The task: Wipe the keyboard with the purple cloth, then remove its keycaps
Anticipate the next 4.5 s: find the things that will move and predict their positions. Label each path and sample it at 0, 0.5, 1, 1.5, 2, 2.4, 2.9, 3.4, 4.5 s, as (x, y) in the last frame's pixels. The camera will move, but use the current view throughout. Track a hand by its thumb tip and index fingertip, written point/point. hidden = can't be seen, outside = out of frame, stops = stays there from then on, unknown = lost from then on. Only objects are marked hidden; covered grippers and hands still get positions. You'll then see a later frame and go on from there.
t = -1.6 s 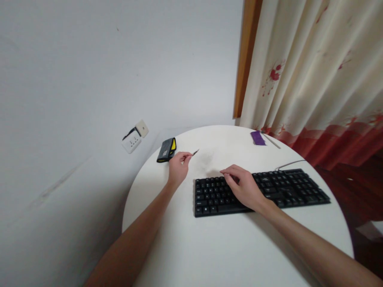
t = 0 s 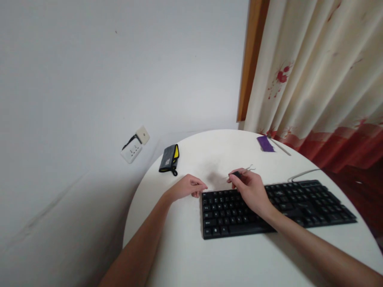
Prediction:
black-handled wire keycap puller: (237, 175) (213, 180) (206, 187) (213, 177) (219, 170) (220, 169) (221, 169) (222, 168) (219, 172)
black keycap: (205, 195) (205, 195) (206, 192) (206, 189) (209, 180) (209, 178) (212, 184) (191, 161) (191, 163)
left hand: (207, 188)/(207, 191) (203, 199)/(206, 192) (205, 201)/(204, 195) (208, 194)/(210, 188) (211, 185)/(211, 176) (212, 181)/(214, 175) (214, 185)/(217, 181) (194, 164)/(194, 161) (192, 167)/(190, 157)
right hand: (229, 174)/(228, 178) (208, 182)/(209, 187) (203, 190)/(205, 195) (208, 178)/(209, 186) (213, 171)/(212, 177) (215, 170)/(214, 174) (216, 169)/(216, 177) (217, 168)/(215, 176) (214, 171)/(212, 180)

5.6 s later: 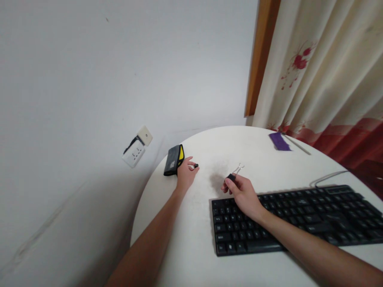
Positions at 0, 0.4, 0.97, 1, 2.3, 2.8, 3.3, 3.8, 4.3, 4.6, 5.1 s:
black-handled wire keycap puller: (231, 178) (231, 177) (232, 175) (232, 175) (226, 185) (233, 174) (236, 170) stops
black keycap: (226, 201) (226, 201) (226, 201) (226, 201) hidden (228, 189) (230, 184) (232, 188) (204, 164) stops
left hand: (197, 168)/(194, 157) (197, 167)/(193, 158) (198, 167)/(193, 158) (198, 167)/(194, 158) (229, 205)/(229, 200) (230, 194)/(230, 190) (229, 187)/(233, 182) (232, 189)/(236, 186) (204, 166)/(204, 159) stops
right hand: (225, 178)/(224, 187) (225, 178)/(224, 188) (226, 177)/(224, 186) (225, 177)/(224, 186) (223, 189)/(223, 197) (228, 176)/(229, 185) (231, 171)/(230, 179) (231, 172)/(232, 182) (232, 170)/(229, 180) stops

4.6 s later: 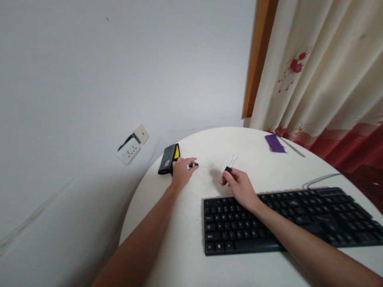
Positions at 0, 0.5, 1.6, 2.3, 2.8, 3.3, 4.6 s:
black-handled wire keycap puller: (228, 170) (228, 170) (228, 170) (230, 170) (227, 179) (225, 185) (235, 172)
black keycap: (224, 200) (224, 200) (224, 200) (224, 200) hidden hidden (227, 184)
left hand: (196, 166)/(197, 159) (197, 166)/(197, 158) (199, 167)/(199, 157) (215, 184)/(217, 187) (218, 191)/(223, 196) (223, 201)/(225, 201) (226, 187)/(230, 183)
right hand: (224, 171)/(222, 182) (223, 172)/(221, 182) (223, 171)/(221, 182) (224, 171)/(222, 182) (223, 182)/(225, 192) (222, 189)/(223, 197) (229, 173)/(228, 181)

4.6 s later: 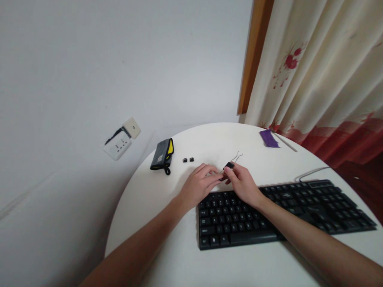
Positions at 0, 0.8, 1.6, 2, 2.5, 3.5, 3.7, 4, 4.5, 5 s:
black keycap: (222, 179) (222, 184) (198, 162) (196, 161) stops
left hand: (221, 181)/(225, 177) (223, 185)/(226, 183) (199, 164)/(199, 162) (197, 163)/(194, 154) (196, 163)/(192, 152) (195, 163)/(191, 151) (194, 162)/(191, 150) (195, 162)/(190, 150) (189, 163)/(188, 154) (214, 181)/(218, 180)

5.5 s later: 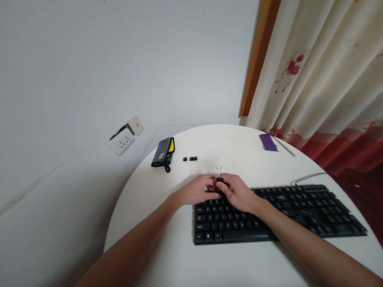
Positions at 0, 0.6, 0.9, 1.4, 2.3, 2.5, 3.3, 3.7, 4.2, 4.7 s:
black-handled wire keycap puller: (219, 180) (218, 187) (222, 179) (223, 176) (230, 168) (229, 168) (230, 167) (229, 169) (229, 168) (232, 166)
black keycap: hidden hidden hidden hidden (221, 182) (221, 183) (223, 183) (222, 182) (221, 183) (213, 169)
left hand: (221, 197)/(221, 194) (220, 195)/(220, 194) (222, 195)/(220, 195) (224, 197)/(221, 196) (222, 185)/(220, 183) (222, 186)/(221, 185) (221, 185)/(225, 182) (220, 184)/(224, 182) (221, 184)/(225, 183) (215, 173)/(215, 168)
right hand: (217, 182)/(218, 191) (218, 191)/(220, 196) (220, 182)/(221, 190) (220, 179)/(221, 188) (225, 170)/(223, 179) (224, 170)/(223, 179) (224, 170)/(223, 177) (224, 171)/(223, 179) (225, 170)/(224, 180) (226, 167)/(224, 178)

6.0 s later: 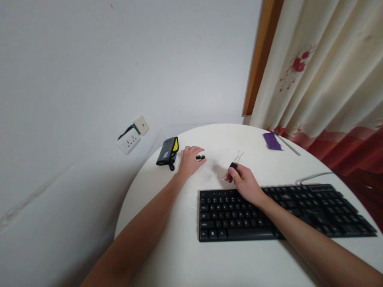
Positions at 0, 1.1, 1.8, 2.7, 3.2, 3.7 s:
left hand: (205, 159)/(204, 151) (204, 159)/(205, 151) (204, 159)/(205, 150) (196, 160)/(193, 145) (195, 160)/(191, 145) (194, 160)/(189, 145)

